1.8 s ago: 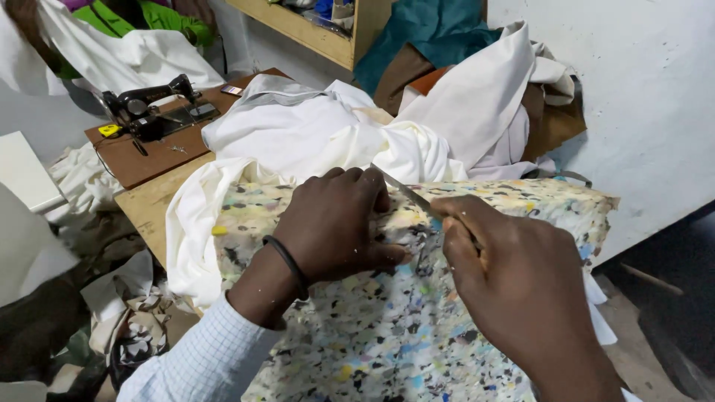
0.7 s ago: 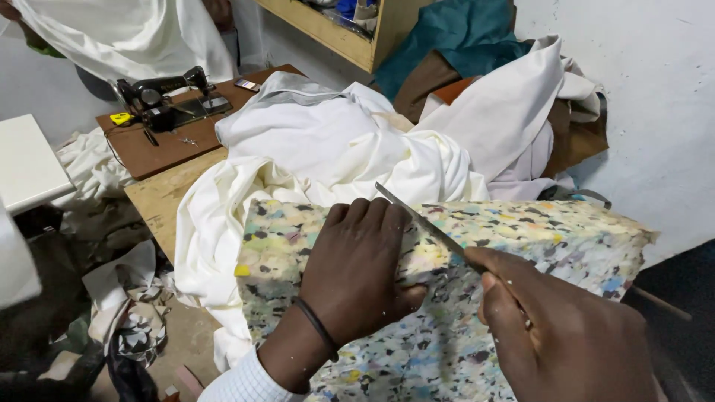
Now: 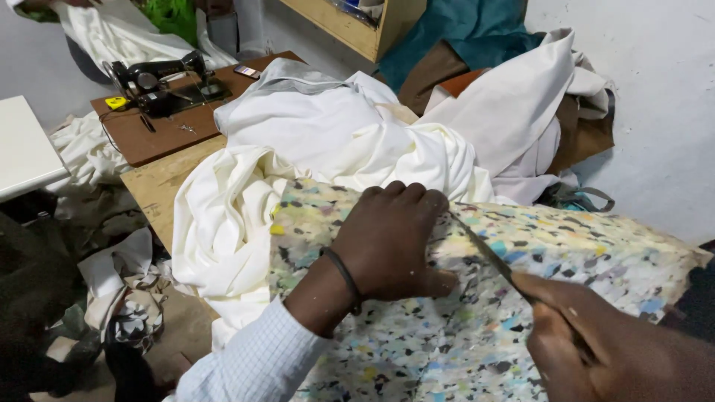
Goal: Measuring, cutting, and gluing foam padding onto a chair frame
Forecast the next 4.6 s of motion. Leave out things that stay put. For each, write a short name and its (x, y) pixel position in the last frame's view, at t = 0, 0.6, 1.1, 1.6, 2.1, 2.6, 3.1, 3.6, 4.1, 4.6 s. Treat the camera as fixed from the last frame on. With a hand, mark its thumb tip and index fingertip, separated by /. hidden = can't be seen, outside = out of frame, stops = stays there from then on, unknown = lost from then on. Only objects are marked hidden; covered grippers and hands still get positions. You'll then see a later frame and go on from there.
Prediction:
long knife: (497, 262) (474, 241) (481, 308) (451, 219) (441, 222) (439, 252) (424, 291) (427, 304) (416, 308) (402, 262)
large speckled foam slab: (458, 313) (438, 318) (443, 307) (427, 294) (431, 286) (427, 291) (426, 287) (420, 304) (411, 310) (426, 296)
left hand: (450, 287)/(441, 208) (453, 237)/(447, 200) (479, 220)/(450, 194) (441, 190)/(439, 190) (430, 188)/(428, 194) (432, 194)/(433, 189) (418, 185)/(423, 189) (415, 207)/(414, 186) (408, 209)/(395, 194) (387, 213)/(403, 201)
right hand: (513, 309)/(487, 260) (497, 279)/(483, 250) (499, 377)/(491, 328) (463, 256)/(455, 221) (454, 263)/(447, 225) (449, 303)/(446, 265) (430, 347)/(430, 301) (432, 386)/(440, 327) (419, 381)/(422, 324) (403, 322)/(409, 277)

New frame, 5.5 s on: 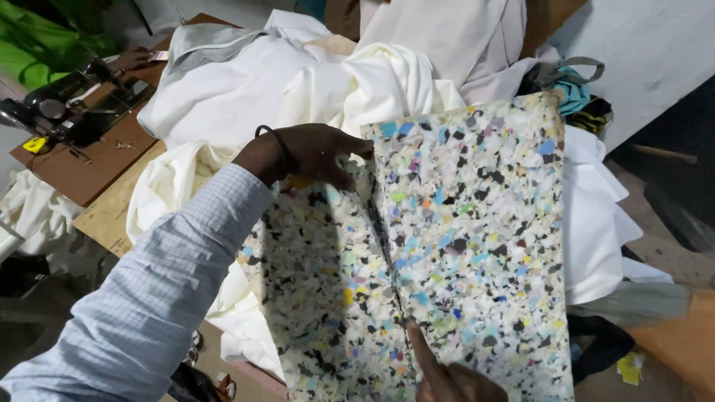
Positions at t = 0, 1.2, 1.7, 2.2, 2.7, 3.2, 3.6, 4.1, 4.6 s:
long knife: (399, 293) (393, 288) (390, 284) (388, 298) (384, 297) (384, 292) (396, 315) (391, 302) (402, 351)
large speckled foam slab: (425, 251) (419, 266) (424, 266) (430, 262) (433, 261) (430, 262) (437, 264) stops
left hand: (349, 188)/(369, 157) (371, 221)/(356, 174) (371, 222)/(356, 181) (359, 240)/(345, 197) (353, 238)/(350, 187) (354, 241)/(348, 186) (357, 241)/(348, 188) (354, 239)/(352, 185) (386, 220)/(366, 185)
right hand: (421, 369)/(408, 321) (398, 357)/(402, 307) (400, 367)/(401, 300) (407, 378)/(397, 316) (398, 372)/(391, 317) (409, 369)/(395, 314) (427, 397)/(405, 331) (423, 377)/(401, 325) outside/(416, 372)

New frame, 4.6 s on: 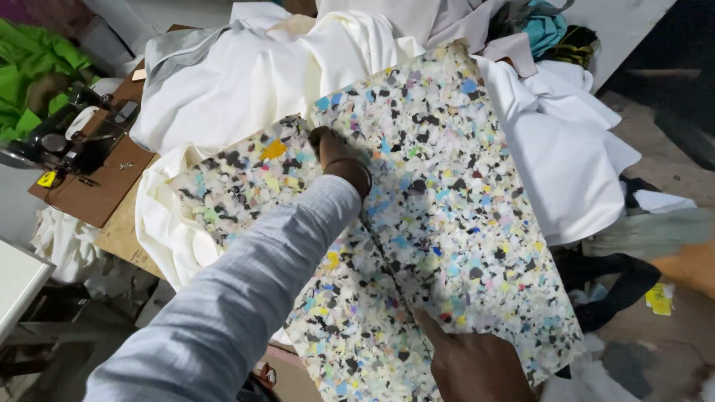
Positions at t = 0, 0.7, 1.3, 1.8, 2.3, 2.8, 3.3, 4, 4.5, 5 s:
long knife: (400, 293) (380, 253) (379, 252) (382, 260) (388, 269) (401, 299) (429, 334) (390, 268) (394, 282) (429, 335)
large speckled foam slab: (425, 212) (427, 209) (431, 206) (431, 203) (434, 197) (434, 200) (437, 201) (447, 206) (444, 205) (454, 204)
narrow speckled foam block: hidden (291, 245) (288, 246) (284, 247) (295, 258) (292, 265) (285, 250) (301, 258) stops
left hand: (365, 183)/(341, 156) (341, 209)/(340, 201) (343, 207)/(338, 194) (343, 208)/(343, 171) (342, 214)/(340, 177) (339, 220)/(338, 177) (356, 183)/(342, 175) (361, 231)/(360, 214) (359, 231)/(354, 230) (364, 238)/(356, 224)
right hand: (444, 351)/(415, 308) (407, 312)/(390, 268) (405, 298)/(380, 261) (409, 305)/(388, 275) (412, 325)/(398, 286) (439, 362)/(414, 311) (454, 400)/(440, 346) (415, 318)/(398, 285) (422, 333)/(406, 295) (462, 392)/(432, 337)

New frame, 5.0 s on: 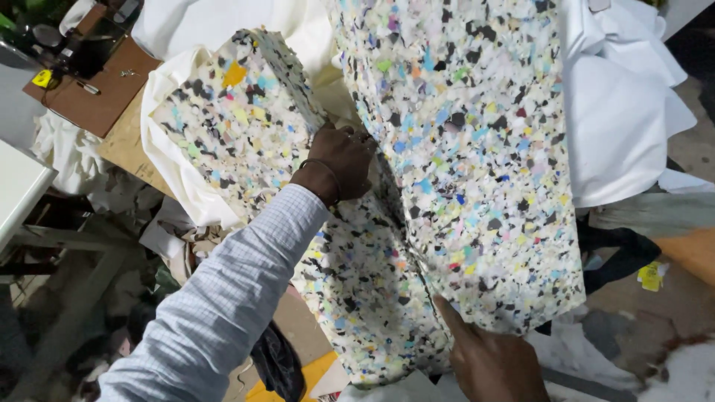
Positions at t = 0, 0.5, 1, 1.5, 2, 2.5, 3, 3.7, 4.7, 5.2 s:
long knife: (427, 284) (420, 276) (407, 250) (432, 289) (434, 287) (424, 286) (416, 272) (445, 315) (430, 293) (437, 312)
narrow speckled foam block: (302, 195) (293, 193) (297, 191) (293, 192) (310, 192) (289, 197) (285, 194) (284, 198) (286, 202) (292, 210)
left hand: (367, 181)/(358, 165) (373, 181)/(374, 143) (368, 177)/(368, 152) (388, 194)/(365, 176) (387, 213)/(377, 199) (383, 229)/(364, 197) (382, 228)/(366, 196) (388, 230)/(363, 198) (362, 231)/(393, 237) (392, 245)/(372, 217)
right hand: (455, 339)/(431, 286) (448, 329)/(428, 284) (439, 309)/(420, 268) (466, 360)/(448, 304) (462, 353)/(446, 298) (455, 343)/(433, 294) (441, 334)/(427, 290) (471, 382)/(456, 326) (459, 345)/(437, 303) (460, 367)/(442, 320)

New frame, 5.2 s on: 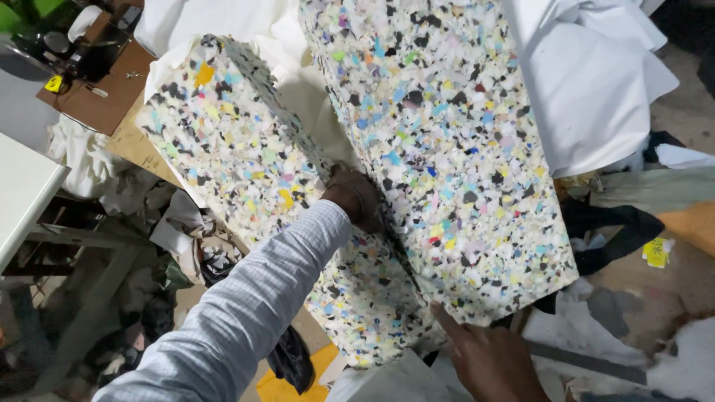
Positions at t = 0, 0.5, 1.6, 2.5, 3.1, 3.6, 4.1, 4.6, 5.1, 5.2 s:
long knife: (425, 293) (417, 283) (415, 268) (427, 287) (427, 294) (424, 290) (448, 326) (454, 346) (457, 345) (453, 341)
narrow speckled foam block: (281, 201) (282, 197) (272, 200) (277, 202) (277, 199) (273, 200) (276, 205) (277, 207) (276, 219) (277, 216)
left hand: (378, 230)/(360, 205) (373, 227)/(358, 200) (373, 223)/(369, 181) (373, 220)/(368, 204) (377, 218)/(367, 206) (373, 228)/(366, 200) (371, 226)/(368, 203) (366, 228)/(366, 208) (366, 229)/(350, 232) (368, 229)/(350, 231)
right hand: (448, 345)/(430, 300) (444, 338)/(423, 295) (443, 321)/(426, 283) (438, 314)/(438, 303) (438, 319)/(441, 309) (436, 320)/(437, 311) (460, 355)/(463, 347) (478, 380)/(476, 363) (480, 382)/(480, 371) (471, 373)/(471, 362)

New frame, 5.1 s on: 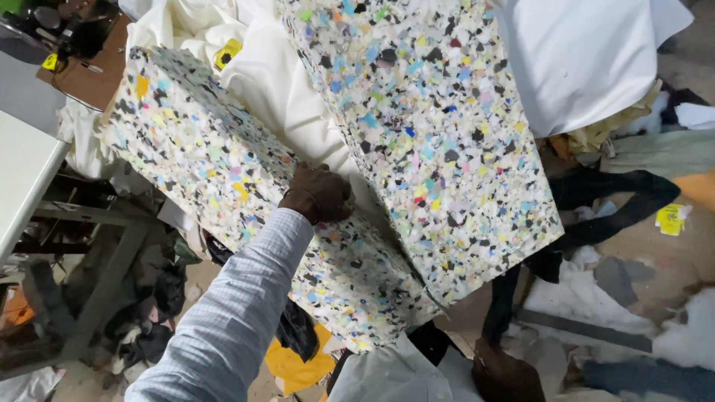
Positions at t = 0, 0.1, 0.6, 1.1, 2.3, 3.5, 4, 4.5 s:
long knife: (451, 319) (446, 316) (454, 336) (449, 329) (451, 331) (443, 304) (504, 294) (597, 279)
narrow speckled foam block: (259, 201) (259, 198) (262, 202) (265, 194) (242, 224) (245, 231) (222, 248) (244, 306)
left hand: (350, 206)/(334, 211) (351, 207)/(335, 210) (346, 209)/(336, 208) (348, 206)/(336, 210) (338, 269)/(325, 236) (334, 273)/(321, 239) (274, 264)/(281, 222) (248, 313)/(238, 270)
right hand: (475, 353)/(474, 344) (465, 345)/(465, 335) (474, 354)/(474, 351) (468, 355)/(469, 353) (464, 346)/(466, 344) (452, 330)/(457, 326) unknown

